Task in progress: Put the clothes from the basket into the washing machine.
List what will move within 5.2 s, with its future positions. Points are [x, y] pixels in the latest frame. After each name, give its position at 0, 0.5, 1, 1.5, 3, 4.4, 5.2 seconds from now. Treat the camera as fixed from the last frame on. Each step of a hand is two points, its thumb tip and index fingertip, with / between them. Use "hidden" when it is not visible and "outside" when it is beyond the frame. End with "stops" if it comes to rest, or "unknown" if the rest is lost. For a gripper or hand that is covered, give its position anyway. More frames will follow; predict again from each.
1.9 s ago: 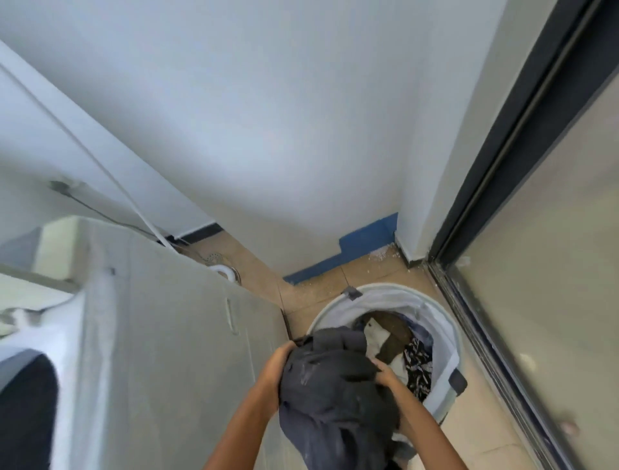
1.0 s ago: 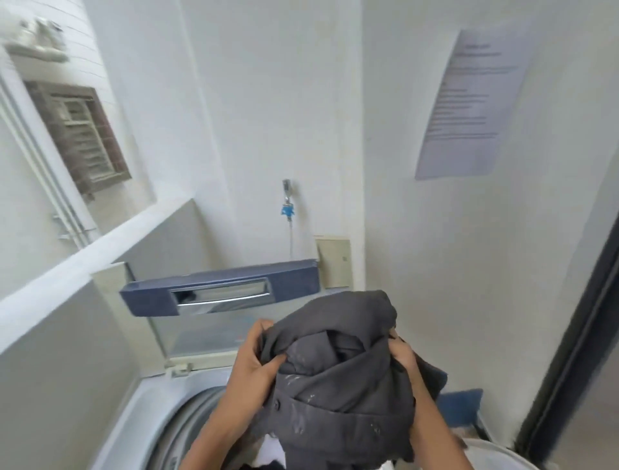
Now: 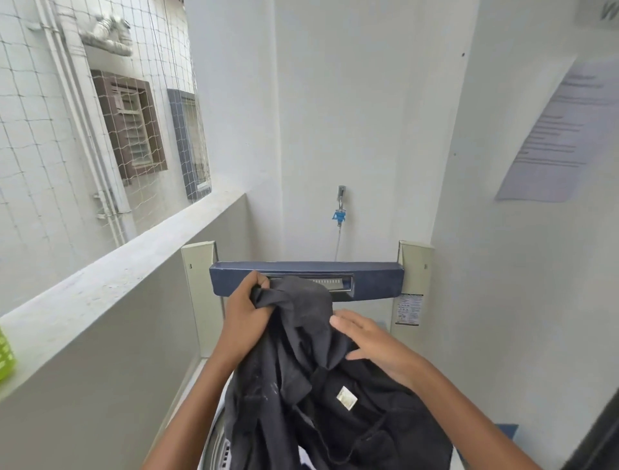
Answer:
dark grey shirt: [309, 388] [327, 404] [312, 418] [297, 407] [299, 370] outside outside
left hand: [272, 301]/[264, 299] [291, 343]/[278, 288] [244, 330]/[245, 327] [218, 318]/[218, 317] [216, 276]/[214, 249] outside outside
right hand: [327, 320]/[318, 316] [328, 314]/[338, 319] [408, 430]/[388, 373] [312, 362]/[302, 354] [389, 229]/[376, 222] outside outside

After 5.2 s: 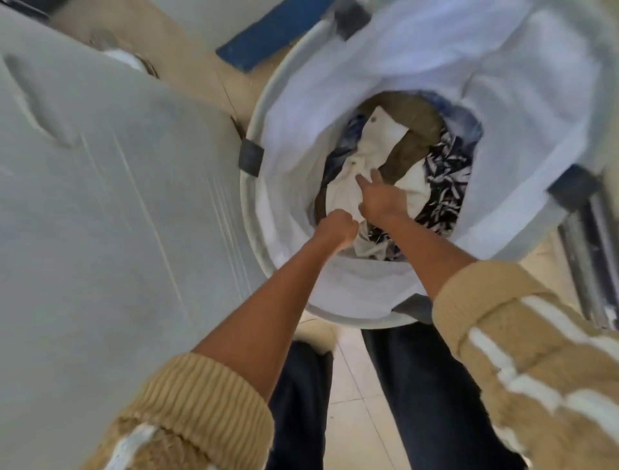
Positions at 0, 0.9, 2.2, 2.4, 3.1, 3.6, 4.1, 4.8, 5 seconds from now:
white garment: [363, 174] [249, 139] hidden hidden hidden outside outside stops
black and white leaf-print garment: [443, 189] [443, 189] [443, 189] [443, 189] [443, 189] [443, 189] [443, 189] [443, 189] [329, 220]
left hand: [351, 221]/[347, 220] [316, 217]/[322, 200] unknown

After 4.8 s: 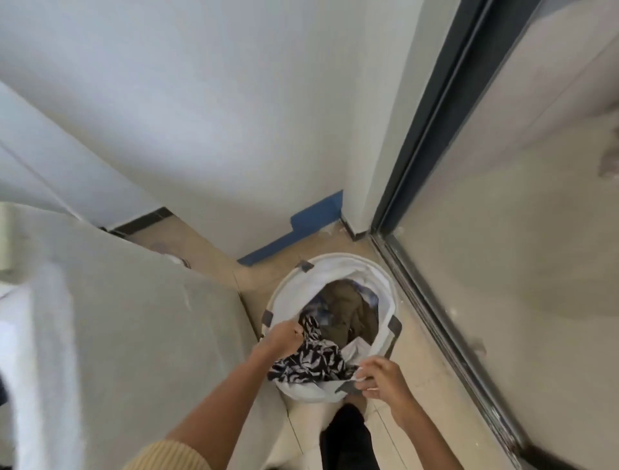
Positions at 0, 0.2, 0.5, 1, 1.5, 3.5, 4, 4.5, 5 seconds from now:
black and white leaf-print garment: [311, 357] [305, 352] [301, 356] [284, 332] [251, 322] hidden hidden outside outside
left hand: [298, 334]/[299, 333] [290, 352]/[275, 319] [274, 355]/[269, 318] [248, 305]/[263, 303] [18, 414]/[16, 460] unknown
right hand: [367, 371]/[360, 371] [340, 348]/[336, 349] [331, 349]/[326, 348] [314, 361]/[319, 341] [301, 335]/[292, 350] outside unknown

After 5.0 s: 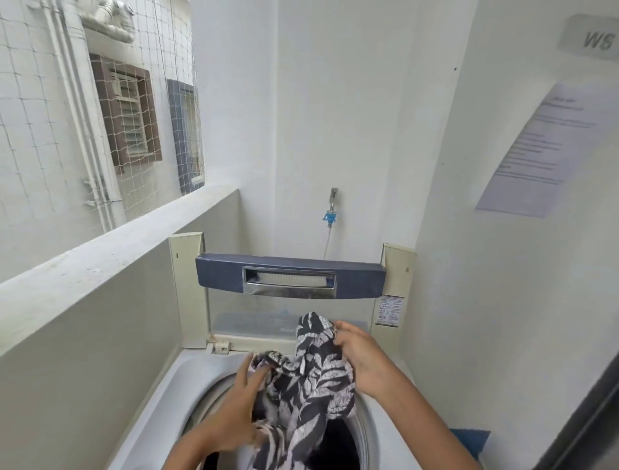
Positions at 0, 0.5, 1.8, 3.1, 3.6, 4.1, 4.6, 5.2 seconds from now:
black and white leaf-print garment: [305, 392] [302, 369] [282, 347] outside stops
olive brown shorts: outside outside outside outside outside outside outside [432, 337]
left hand: [262, 434]/[280, 357] [235, 321]/[236, 316] [255, 263]/[246, 212] outside outside outside outside/[535, 469] [422, 329]/[411, 320]
right hand: [329, 346]/[317, 332] [322, 290]/[322, 283] [352, 236]/[354, 185] outside outside outside outside/[537, 444] [513, 371]/[500, 351]

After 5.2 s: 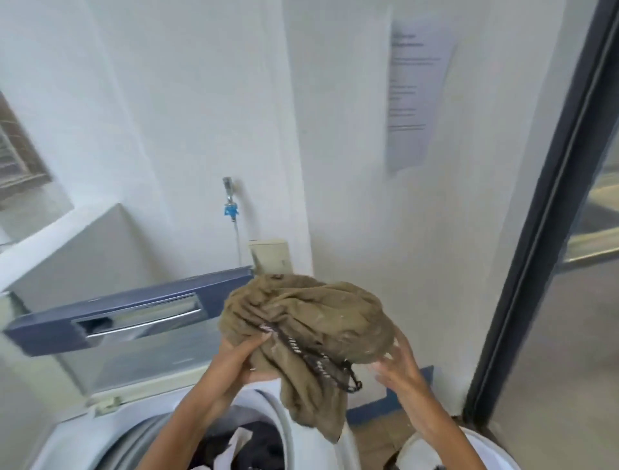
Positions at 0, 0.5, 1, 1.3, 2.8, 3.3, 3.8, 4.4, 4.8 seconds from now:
olive brown shorts: [308, 334] outside [177, 467] outside outside stops
right hand: [369, 361]/[379, 326] [195, 405]/[181, 395] [189, 373]/[183, 379] [203, 386]/[201, 359] [275, 404]/[275, 405] [462, 426]/[458, 428] outside outside outside

